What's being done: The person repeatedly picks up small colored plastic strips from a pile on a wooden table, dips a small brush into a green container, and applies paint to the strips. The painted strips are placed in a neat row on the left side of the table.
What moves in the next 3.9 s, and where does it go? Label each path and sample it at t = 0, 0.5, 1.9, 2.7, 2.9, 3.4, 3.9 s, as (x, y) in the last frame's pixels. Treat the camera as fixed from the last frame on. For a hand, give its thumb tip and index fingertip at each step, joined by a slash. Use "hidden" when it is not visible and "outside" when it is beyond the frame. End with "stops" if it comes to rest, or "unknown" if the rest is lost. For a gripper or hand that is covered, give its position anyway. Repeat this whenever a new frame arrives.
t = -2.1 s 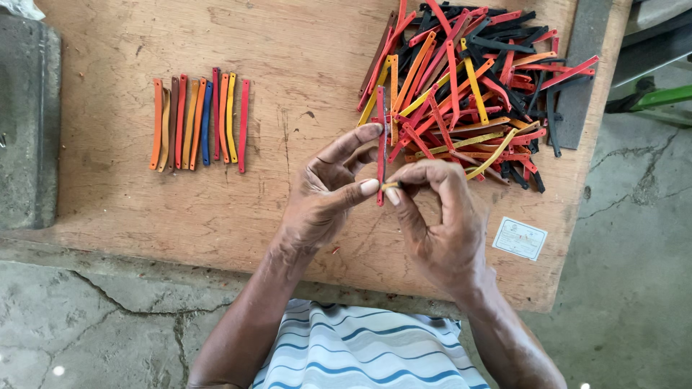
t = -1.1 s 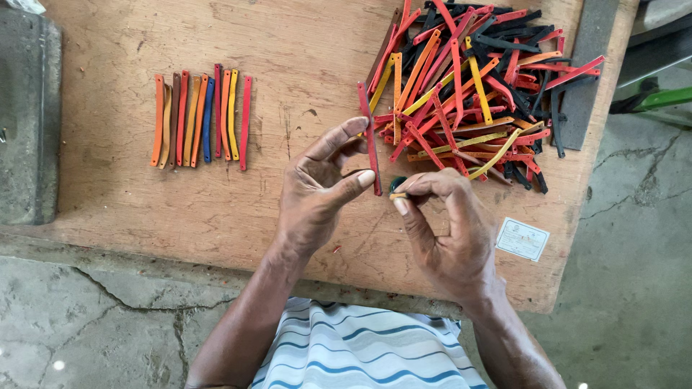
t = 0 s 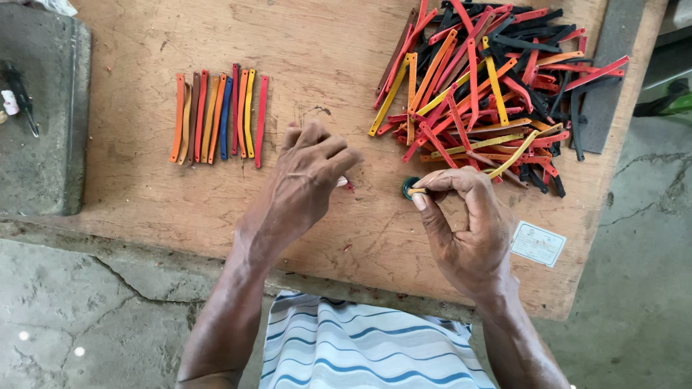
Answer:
dark red strip: (347, 183) (355, 195) (361, 213) (367, 216) (371, 218) (375, 203) (378, 204)
small tan paint applicator: (417, 191) (411, 187) (402, 180) (406, 176) (409, 172) (417, 189) (419, 186)
left hand: (333, 166)/(355, 162) (383, 205)/(377, 195) (381, 195)/(384, 186) (378, 195)/(386, 185) (378, 196)/(386, 182) (375, 179)/(369, 157) (374, 183)/(365, 161)
right hand: (417, 194)/(434, 185) (410, 189)/(428, 173) (404, 184)/(423, 170) (406, 179)/(426, 163) (406, 177)/(430, 163) (419, 192)/(424, 179) (418, 187)/(427, 173)

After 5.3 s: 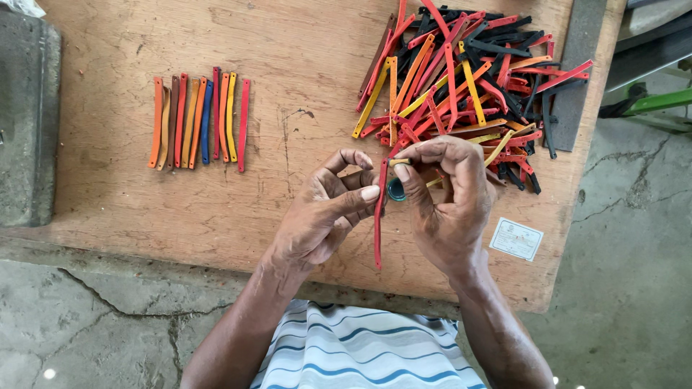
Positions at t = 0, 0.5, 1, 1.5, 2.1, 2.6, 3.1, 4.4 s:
dark red strip: (378, 213) (375, 215) (371, 216) (373, 218) (373, 214) (369, 208) (371, 209) (362, 194)
small tan paint applicator: (400, 162) (395, 167) (405, 161) (396, 165) (405, 160) (384, 188) (390, 172) (387, 174)
left hand: (373, 192)/(365, 166) (369, 191)/(363, 168) (368, 193)/(368, 170) (370, 192)/(366, 170) (369, 191)/(364, 168) (365, 184)/(358, 162) (365, 185)/(359, 162) (353, 198)/(361, 155)
right hand: (401, 166)/(426, 153) (397, 170)/(423, 158) (405, 164)/(434, 153) (396, 168)/(418, 157) (405, 162)/(430, 153) (381, 193)/(400, 181) (388, 176)/(411, 162) (388, 182)/(411, 160)

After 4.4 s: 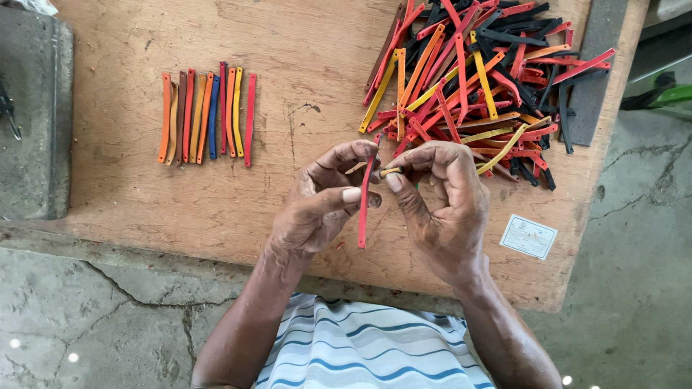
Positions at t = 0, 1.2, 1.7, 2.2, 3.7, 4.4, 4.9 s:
dark red strip: (365, 191) (371, 191) (368, 184) (370, 185) (361, 177) (357, 168) (354, 165)
small tan paint applicator: (391, 171) (383, 175) (379, 179) (380, 184) (381, 213) stops
left hand: (356, 195)/(366, 152) (364, 210)/(365, 151) (368, 206)/(364, 149) (369, 207)/(367, 149) (359, 202)/(355, 142) (358, 193)/(350, 133) (355, 190)/(346, 129)
right hand: (392, 179)/(416, 156) (383, 181)/(404, 163) (379, 184)/(397, 166) (377, 189)/(395, 172) (383, 218)/(395, 199) (386, 226)/(396, 206) (380, 221)/(392, 202)

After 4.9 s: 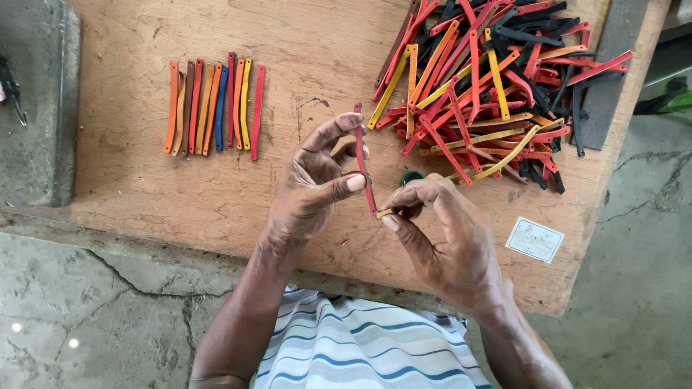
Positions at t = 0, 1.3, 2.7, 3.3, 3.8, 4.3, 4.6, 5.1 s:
dark red strip: (361, 161) (362, 138) (364, 146) (379, 165) (372, 156) (327, 142) (321, 139) (321, 139)
small tan paint applicator: (386, 213) (416, 195) (405, 193) (393, 178) (395, 210) (405, 215) (403, 210) (408, 206)
left hand: (362, 186)/(354, 123) (367, 188)/(345, 101) (372, 196)/(353, 105) (383, 218)/(377, 122) (377, 207)/(368, 114) (321, 171)/(344, 115) (303, 164)/(321, 109) (326, 149)/(308, 145)
right hand: (386, 218)/(399, 200) (415, 200)/(434, 187) (404, 199)/(422, 184) (392, 184)/(412, 166) (398, 213)/(413, 195) (408, 223)/(418, 204) (407, 217)/(420, 196) (412, 214)/(426, 192)

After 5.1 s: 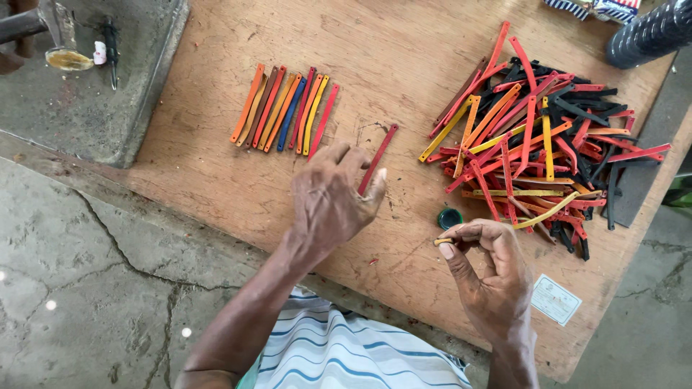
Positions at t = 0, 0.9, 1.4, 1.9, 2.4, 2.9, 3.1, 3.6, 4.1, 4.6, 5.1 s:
dark red strip: (377, 160) (336, 113) (334, 121) stops
small tan paint applicator: (443, 241) (443, 243) (456, 238) (475, 240) (486, 234) (490, 229) (496, 229) (513, 218) (513, 219) (504, 221) (499, 219)
orange strip: hidden hidden hidden hidden hidden (475, 142) (465, 151) (471, 190) (480, 216) (487, 223) (482, 219)
left hand: (379, 173)/(363, 166) (332, 129)/(321, 129) (376, 130)/(370, 143) (468, 108)/(472, 98) (474, 146)/(469, 128) (453, 151)/(462, 143) (451, 161)/(480, 149) (461, 196)/(478, 186) (474, 216)/(479, 214) (481, 226)/(479, 221) (479, 222)/(474, 220)
right hand: (446, 249)/(464, 232) (444, 253)/(458, 237) (457, 247)/(467, 231) (475, 247)/(485, 233) (486, 240)/(494, 233) (496, 235)/(506, 226) (503, 235)/(515, 225) (515, 226)/(528, 217) (511, 223)/(536, 214) (501, 224)/(523, 215) (499, 226)/(519, 214)

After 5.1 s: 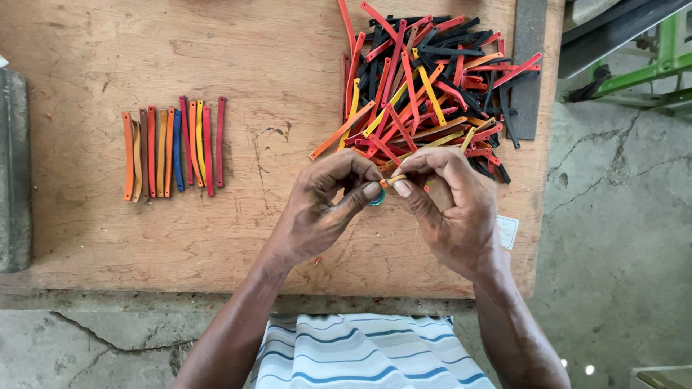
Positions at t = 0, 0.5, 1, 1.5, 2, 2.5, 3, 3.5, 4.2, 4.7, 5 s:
small tan paint applicator: (397, 178) (388, 190) (374, 187) (382, 178) (375, 168) (376, 172) (367, 178) (366, 181) (365, 202) (358, 184) (354, 200)
orange strip: (383, 184) (353, 197) (339, 209) (346, 217) (351, 217) (353, 214) (353, 208) (350, 204) (343, 198) (346, 196) (343, 190)
left hand: (380, 188)/(377, 187) (356, 183)/(353, 172) (338, 197)/(340, 180) (340, 204)/(342, 180) (345, 203)/(347, 177) (345, 200)/(349, 176) (344, 197)/(344, 172) (341, 192)/(341, 167) (332, 190)/(334, 163) (339, 213)/(335, 162) (338, 210)/(332, 156)
right hand: (399, 184)/(413, 166) (390, 195)/(395, 184) (377, 193)/(380, 176) (385, 181)/(404, 163) (378, 174)/(398, 154) (378, 177)/(399, 160) (367, 182)/(388, 165) (368, 185)/(387, 168) (366, 208)/(379, 191) (360, 191)/(378, 170) (357, 207)/(372, 184)

